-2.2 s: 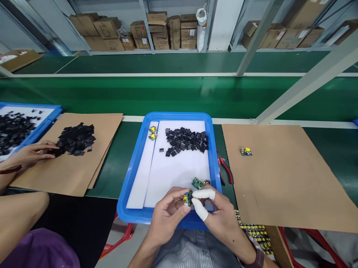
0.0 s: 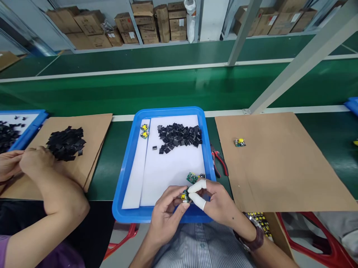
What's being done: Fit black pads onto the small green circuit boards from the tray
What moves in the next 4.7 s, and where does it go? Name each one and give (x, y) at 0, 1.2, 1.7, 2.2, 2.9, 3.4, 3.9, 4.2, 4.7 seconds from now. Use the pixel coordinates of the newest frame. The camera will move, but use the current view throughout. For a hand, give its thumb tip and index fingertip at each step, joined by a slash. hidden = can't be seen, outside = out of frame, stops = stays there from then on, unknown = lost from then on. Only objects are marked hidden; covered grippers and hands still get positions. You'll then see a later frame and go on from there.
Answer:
green circuit board with yellow component: (185, 197) (183, 196) (185, 199) (180, 197) (150, 170) (140, 168) stops
green circuit board with yellow component: (192, 178) (192, 178) (192, 178) (192, 178) (192, 178) (192, 178) (192, 178) (197, 182) (189, 188)
small black square pad: (154, 147) (154, 147) (154, 147) (154, 147) (154, 147) (154, 147) (160, 151) (195, 161) (196, 185)
left hand: (187, 204)/(188, 188) (186, 203)/(185, 187) (187, 206)/(186, 193) (184, 204)/(179, 191) (153, 176)/(152, 165) (189, 196)/(195, 181) (182, 190)/(188, 186) (181, 188)/(195, 175) (184, 192)/(188, 182)
right hand: (192, 197)/(189, 198) (188, 200)/(187, 194) (191, 197)/(189, 203) (190, 208)/(180, 200) (197, 192)/(189, 183) unknown

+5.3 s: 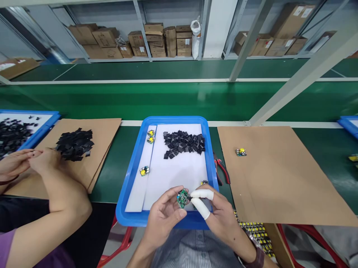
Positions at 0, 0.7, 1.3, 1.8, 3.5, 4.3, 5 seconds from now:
small black square pad: (190, 198) (189, 199) (190, 198) (192, 197) (194, 212) (189, 202) (190, 208)
left hand: (184, 209)/(182, 188) (185, 207)/(185, 193) (183, 204)/(186, 196) (182, 203)/(184, 185) (189, 220)/(191, 218) (185, 206)/(184, 199) (188, 209)/(187, 203)

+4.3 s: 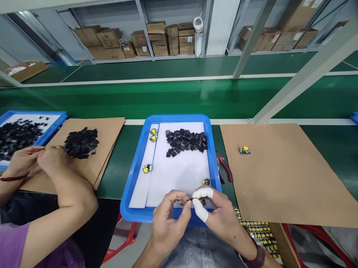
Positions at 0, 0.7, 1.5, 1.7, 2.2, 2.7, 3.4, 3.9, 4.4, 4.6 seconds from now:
small black square pad: (191, 199) (192, 205) (191, 207) (191, 210) (192, 211) (193, 214) (195, 217) (194, 215) (190, 222) (191, 222)
left hand: (187, 203)/(186, 196) (190, 206)/(189, 200) (186, 209)/(186, 204) (187, 208)/(186, 198) (188, 211)/(188, 200) (189, 214)/(189, 201) (192, 220)/(194, 199) (191, 216)/(192, 201) (192, 228)/(189, 221) (191, 229)/(188, 221)
right hand: (197, 200)/(194, 202) (196, 208)/(194, 205) (195, 213)/(193, 213) (193, 220)/(195, 216) (194, 220)/(195, 218) (195, 220)/(196, 218) (196, 229)/(198, 222) (196, 221)/(194, 216) (193, 235)/(193, 222) (194, 224)/(190, 217)

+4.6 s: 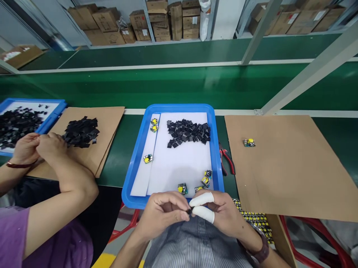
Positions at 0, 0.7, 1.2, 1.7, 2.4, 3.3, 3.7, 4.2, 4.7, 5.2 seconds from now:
green circuit board with yellow component: (182, 189) (182, 189) (182, 189) (182, 182) (189, 184) (188, 185) (189, 186) (190, 188) stops
small black square pad: (190, 211) (191, 201) (194, 201) (204, 187) (192, 183) (191, 184) (192, 186) (191, 187) stops
left hand: (190, 218)/(187, 211) (192, 209)/(189, 206) (181, 199)/(177, 194) (180, 185)/(182, 172) (189, 194)/(189, 179) (192, 196)/(192, 181) (192, 197)/(192, 182) (191, 196)/(191, 183) (191, 197)/(192, 183) (192, 199)/(193, 184)
right hand: (193, 214)/(190, 207) (196, 202)/(190, 200) (198, 206)/(191, 200) (208, 191)/(205, 186) (197, 187)/(193, 183) (196, 188)/(192, 187) (196, 188)/(192, 191) (196, 189)/(193, 194) (198, 190)/(194, 192) (197, 191)/(195, 194)

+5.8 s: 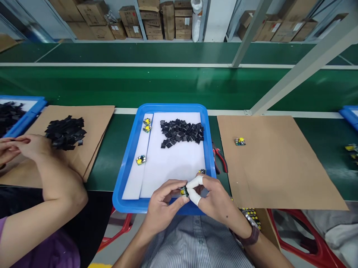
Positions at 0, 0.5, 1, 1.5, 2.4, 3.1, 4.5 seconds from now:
green circuit board with yellow component: (184, 191) (184, 192) (184, 189) (181, 187) (140, 176) (134, 173) (134, 171)
small black square pad: (187, 190) (187, 190) (189, 189) (184, 188) (141, 175) hidden hidden
left hand: (188, 198)/(188, 183) (187, 198)/(188, 185) (187, 196)/(187, 182) (184, 196)/(181, 181) (146, 180)/(146, 170) (139, 174)/(136, 154) (170, 177)/(171, 172)
right hand: (193, 192)/(191, 196) (196, 193)/(195, 199) (192, 189)/(191, 186) (191, 193)/(185, 186) (208, 189)/(205, 177) (214, 189)/(202, 190) (182, 180)/(173, 169)

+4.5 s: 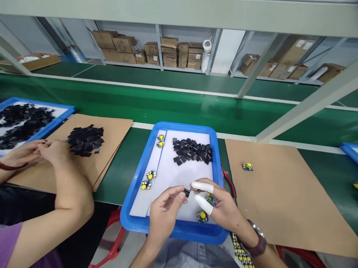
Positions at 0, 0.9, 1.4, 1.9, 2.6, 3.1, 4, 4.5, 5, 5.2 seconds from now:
small black square pad: (186, 192) (199, 199) (199, 203) (199, 202) (197, 205) (197, 203) (199, 209) (203, 216) (207, 213) (212, 212)
small black square pad: hidden hidden hidden hidden hidden hidden (181, 162) (181, 162) (178, 162) (178, 169)
left hand: (185, 195)/(184, 189) (196, 204)/(199, 204) (197, 203)/(198, 209) (195, 203)/(196, 205) (192, 203)/(197, 194) (193, 202)/(196, 198) (195, 211)/(197, 214) (199, 213)/(202, 214) (175, 167)/(177, 158) (173, 170)/(179, 161)
right hand: (197, 198)/(190, 187) (202, 202)/(199, 199) (202, 209)/(199, 204) (202, 206)/(200, 199) (201, 212)/(198, 201) (202, 211)/(201, 198) (204, 211)/(201, 211) (207, 217)/(205, 217) (212, 214)/(211, 217) (216, 212)/(215, 214)

